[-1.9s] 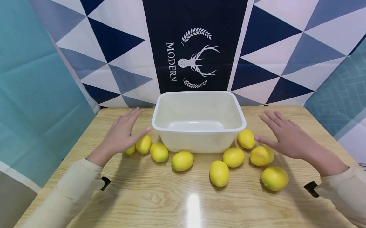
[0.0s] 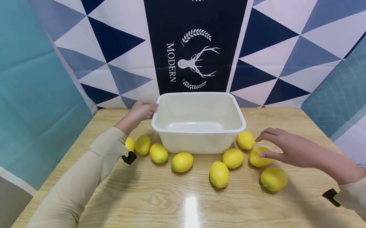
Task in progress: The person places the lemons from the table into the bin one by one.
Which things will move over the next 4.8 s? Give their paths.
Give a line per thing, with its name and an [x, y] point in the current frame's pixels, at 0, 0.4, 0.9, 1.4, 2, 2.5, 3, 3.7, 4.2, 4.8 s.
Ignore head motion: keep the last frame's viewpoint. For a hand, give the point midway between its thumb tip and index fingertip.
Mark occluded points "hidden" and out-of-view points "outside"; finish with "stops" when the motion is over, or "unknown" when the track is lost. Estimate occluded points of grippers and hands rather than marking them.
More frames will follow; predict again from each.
yellow lemon: [274, 179] [274, 179] [274, 179] [274, 179] [274, 179] [274, 179] [273, 180] [271, 175] [270, 163] [271, 159]
right hand: [264, 150] [269, 161] [276, 177] [273, 183] [273, 184] [273, 186] [274, 186] [274, 180] [272, 169] [272, 165]

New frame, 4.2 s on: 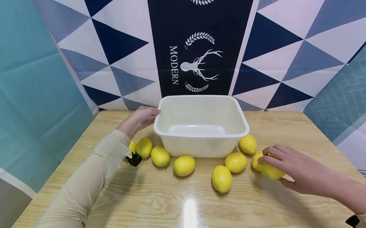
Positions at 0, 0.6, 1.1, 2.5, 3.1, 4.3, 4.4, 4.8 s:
yellow lemon: [273, 168] [274, 164] [276, 158] [272, 140] [264, 129] [247, 115] [245, 115] [235, 115]
right hand: [275, 174] [276, 170] [278, 163] [276, 145] [267, 134] [247, 121] [246, 120] [237, 120]

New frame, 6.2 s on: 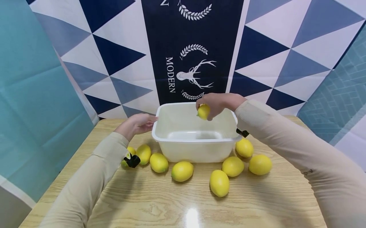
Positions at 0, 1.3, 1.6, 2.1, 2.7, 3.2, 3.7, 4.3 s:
yellow lemon: [204, 112] [215, 119] [203, 135] stops
right hand: [210, 116] [218, 121] [215, 117] [222, 115] [231, 125] [238, 127] [248, 128] [256, 143]

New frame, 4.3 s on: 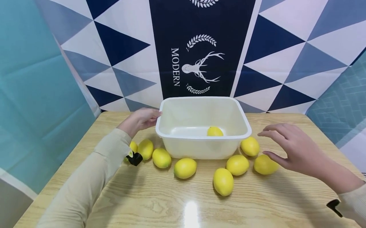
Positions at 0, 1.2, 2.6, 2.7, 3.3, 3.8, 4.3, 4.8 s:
yellow lemon: [266, 164] [267, 168] [268, 156] [268, 154] [267, 149] [269, 144] [269, 139] [267, 134]
right hand: [268, 143] [263, 172] [270, 162] [270, 160] [269, 154] [272, 149] [272, 144] [270, 139]

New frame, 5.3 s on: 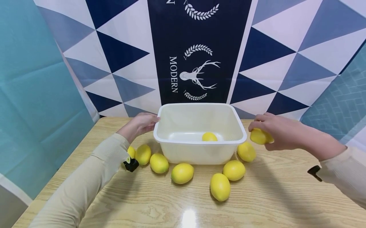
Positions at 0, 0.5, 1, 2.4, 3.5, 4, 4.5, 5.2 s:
yellow lemon: [261, 136] [261, 132] [258, 126] [239, 118] [218, 117] [218, 121] [211, 134] [211, 134]
right hand: [264, 142] [263, 138] [259, 132] [240, 121] [221, 119] [219, 122] [220, 120] [237, 122]

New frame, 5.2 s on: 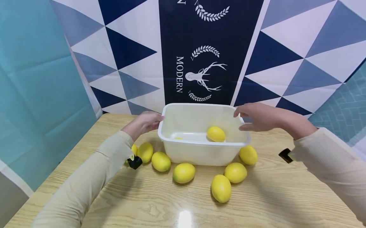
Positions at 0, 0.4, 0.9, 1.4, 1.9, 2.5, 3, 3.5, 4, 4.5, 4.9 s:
right hand: [242, 124] [253, 127] [259, 138] [261, 148] [260, 158] [258, 160] [253, 154] [253, 153] [250, 151] [247, 155] [254, 163]

